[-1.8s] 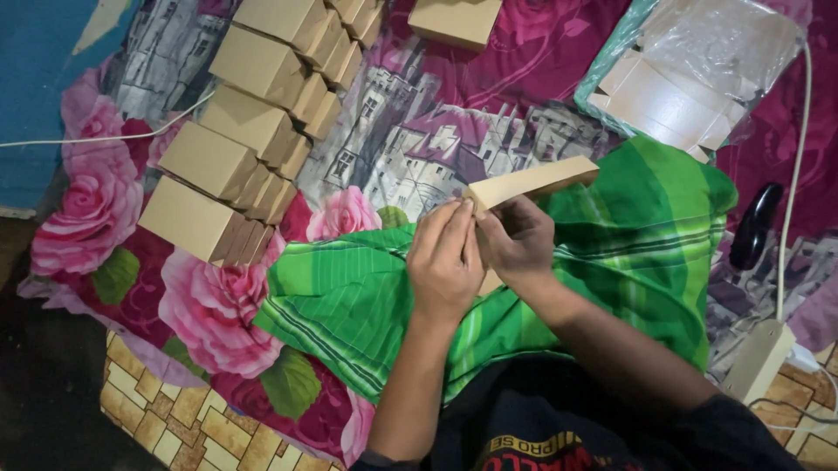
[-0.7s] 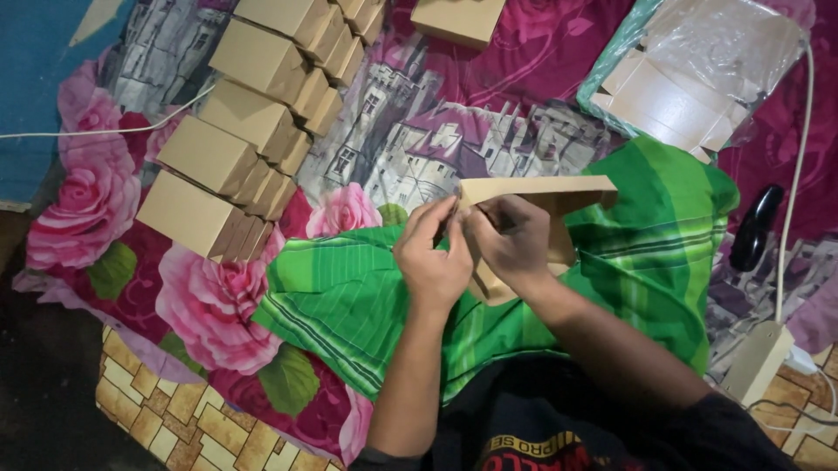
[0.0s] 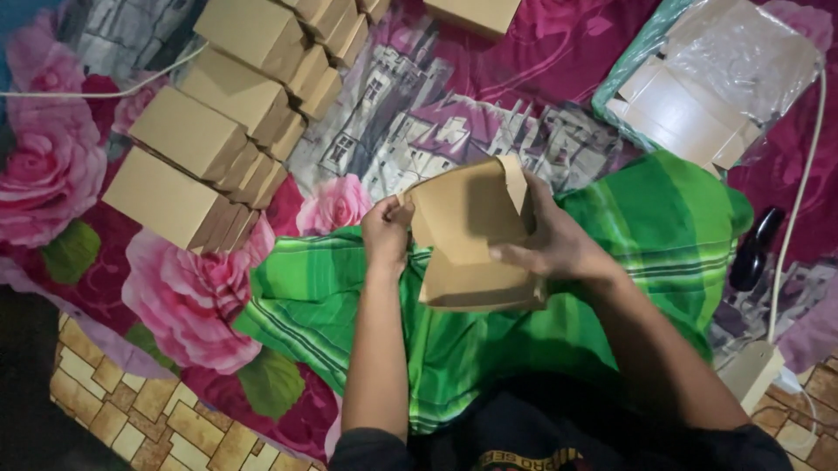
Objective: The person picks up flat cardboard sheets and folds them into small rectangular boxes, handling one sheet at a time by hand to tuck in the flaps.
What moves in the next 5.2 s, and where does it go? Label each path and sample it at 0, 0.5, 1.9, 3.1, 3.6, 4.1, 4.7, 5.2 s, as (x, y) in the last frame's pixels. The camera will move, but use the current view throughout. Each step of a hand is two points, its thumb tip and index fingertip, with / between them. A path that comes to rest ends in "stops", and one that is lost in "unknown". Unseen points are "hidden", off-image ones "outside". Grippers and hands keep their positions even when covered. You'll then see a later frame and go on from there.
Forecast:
brown cardboard folding box: (474, 235) (473, 240) (468, 251) (467, 262) (466, 263) (466, 264) (467, 262) (472, 256)
left hand: (408, 205)/(406, 203) (415, 200)/(415, 198) (421, 204)/(417, 202) stops
right hand: (506, 246)/(522, 165) (501, 235)/(513, 188) (494, 248)/(501, 207) (484, 255)/(493, 210) (483, 260)/(495, 212) (482, 261)/(493, 214) (485, 258)/(493, 212) (503, 244)/(507, 194)

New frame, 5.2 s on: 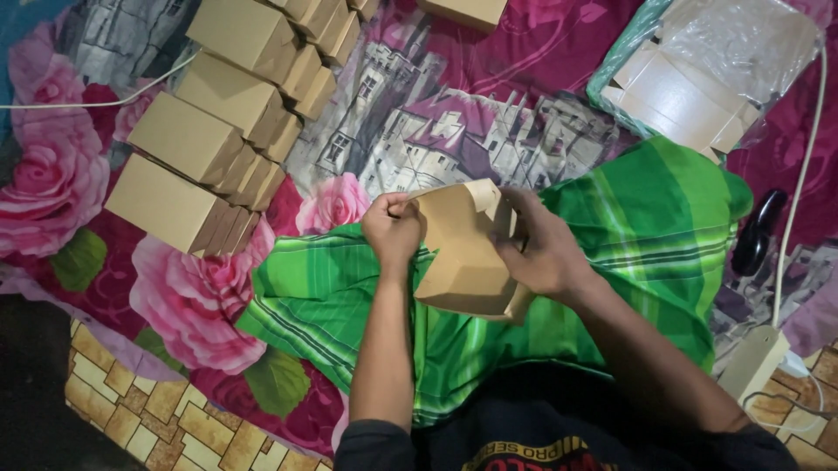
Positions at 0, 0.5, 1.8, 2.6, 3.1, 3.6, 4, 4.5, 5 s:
brown cardboard folding box: (467, 250) (479, 246) (511, 260) (517, 257) (513, 256) (497, 227) (471, 228) (457, 225) (459, 227)
left hand: (414, 206)/(409, 198) (425, 207)/(409, 175) (484, 225)/(491, 209) (499, 207)/(488, 214) (490, 209)/(481, 213) (496, 211)/(483, 210) (515, 216)/(507, 214) (521, 213)/(514, 216) (506, 220)/(505, 222)
right hand: (496, 237)/(499, 187) (509, 232)/(502, 196) (516, 212)/(507, 202) (522, 208)/(509, 199) (522, 209)/(513, 199) (537, 213)/(535, 197) (533, 214)/(533, 209) (534, 213)/(532, 205) (523, 223)/(523, 215)

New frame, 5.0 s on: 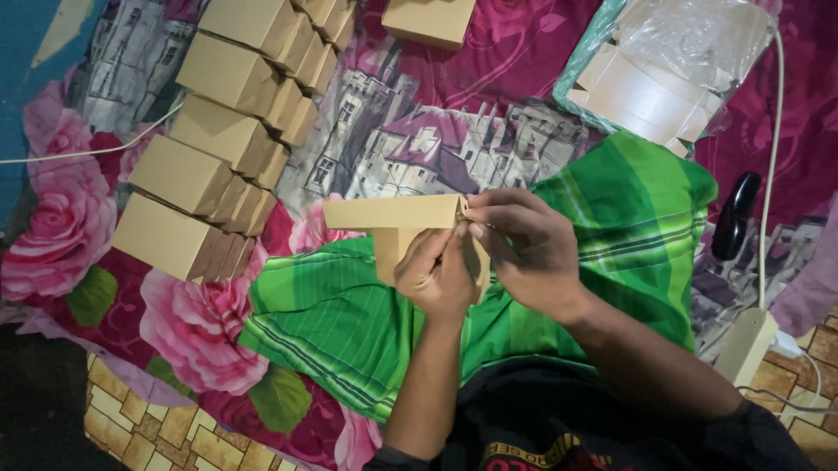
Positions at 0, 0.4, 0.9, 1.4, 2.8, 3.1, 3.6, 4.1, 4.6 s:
brown cardboard folding box: (414, 233) (414, 227) (417, 232) (417, 231) (423, 229) (413, 228) (409, 220) (407, 216) (433, 226)
left hand: (460, 223)/(457, 225) (457, 230)/(453, 231) (458, 228)/(456, 224) (462, 239)/(457, 238) (449, 234)/(445, 227) (446, 236)/(445, 225) (443, 232)/(443, 221) (447, 239)/(436, 221) (446, 229)/(436, 227)
right hand: (469, 224)/(467, 217) (469, 220)/(467, 213) (466, 220)/(461, 215) (467, 220)/(463, 222) (468, 224)/(464, 223) (462, 223)/(459, 225) (460, 223)/(447, 223) (462, 225)/(447, 224) (452, 225)/(457, 204)

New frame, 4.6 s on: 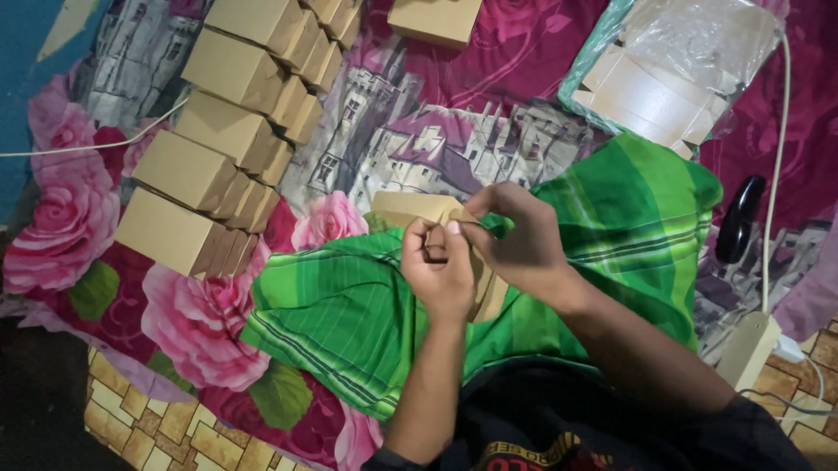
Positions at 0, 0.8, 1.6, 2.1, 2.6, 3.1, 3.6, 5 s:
brown cardboard folding box: (439, 225) (459, 233) (443, 219) (439, 201) (431, 201) (432, 200) (431, 184) (464, 182)
left hand: (451, 228)/(441, 226) (474, 205)/(470, 211) (463, 254)/(472, 242) (450, 247)/(463, 238) (444, 244)/(454, 231) (443, 248)/(453, 249) (441, 250)/(431, 234) (456, 255)/(451, 244)
right hand: (458, 224)/(463, 203) (485, 206)/(497, 196) (486, 264)/(483, 241) (470, 263)/(470, 241) (459, 254)/(461, 244) (463, 252)/(464, 248) (453, 240)/(454, 235) (467, 250)/(474, 251)

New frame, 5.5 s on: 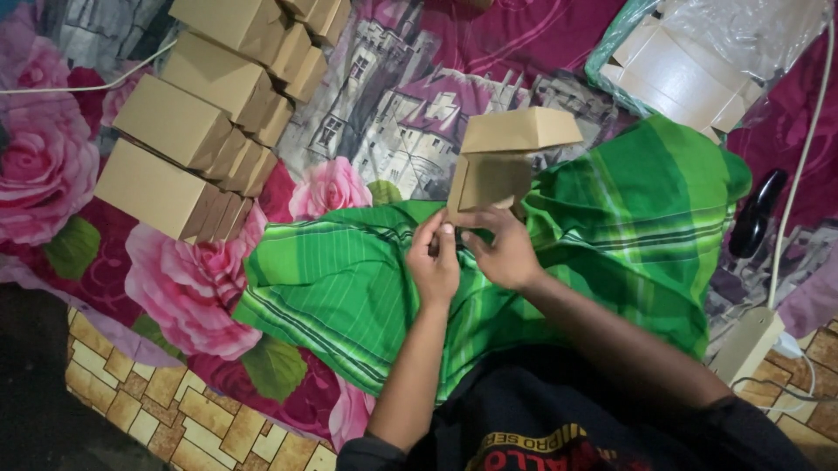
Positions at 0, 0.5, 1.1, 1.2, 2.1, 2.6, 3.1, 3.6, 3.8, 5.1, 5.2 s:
brown cardboard folding box: (500, 160) (480, 160) (453, 148) (449, 145) (420, 177) (434, 174) (422, 182) (428, 177) (428, 179) (431, 178) (438, 171)
left hand: (447, 226)/(442, 211) (423, 207)/(419, 200) (398, 206)/(401, 202) (400, 206)/(404, 202) (417, 210)/(414, 213) (414, 209)/(409, 205) (419, 211)/(409, 201) (405, 213)/(403, 207) (409, 212)/(409, 208) (410, 218)/(406, 209) (416, 214)/(411, 207)
right hand: (463, 234)/(451, 219) (459, 240)/(446, 209) (489, 194)/(504, 148) (493, 197)/(503, 155) (480, 218)/(492, 184) (492, 216)/(504, 184) (483, 226)/(496, 194) (487, 222)/(501, 189) (488, 222)/(502, 188) (500, 216)/(512, 183) (508, 213)/(516, 178)

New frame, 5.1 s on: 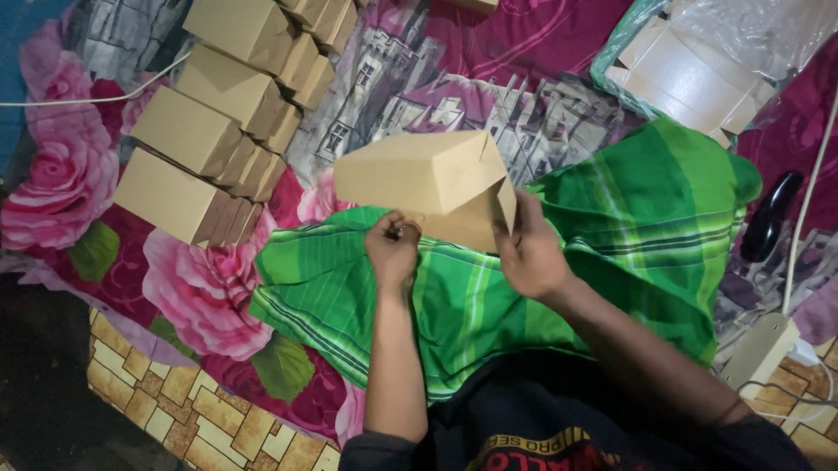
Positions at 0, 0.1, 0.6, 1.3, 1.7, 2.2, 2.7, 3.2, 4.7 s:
brown cardboard folding box: (432, 184) (439, 178) (448, 178) (459, 175) (444, 187) (437, 201) (433, 205) (440, 205) (440, 194)
right hand: (499, 222)/(510, 189) (508, 218)/(514, 184) (512, 213)/(520, 186) (498, 221)/(503, 207) (473, 251)/(483, 209) (474, 244)/(475, 217) (462, 249)/(482, 209) (468, 243)/(486, 206) (473, 246)/(490, 207)

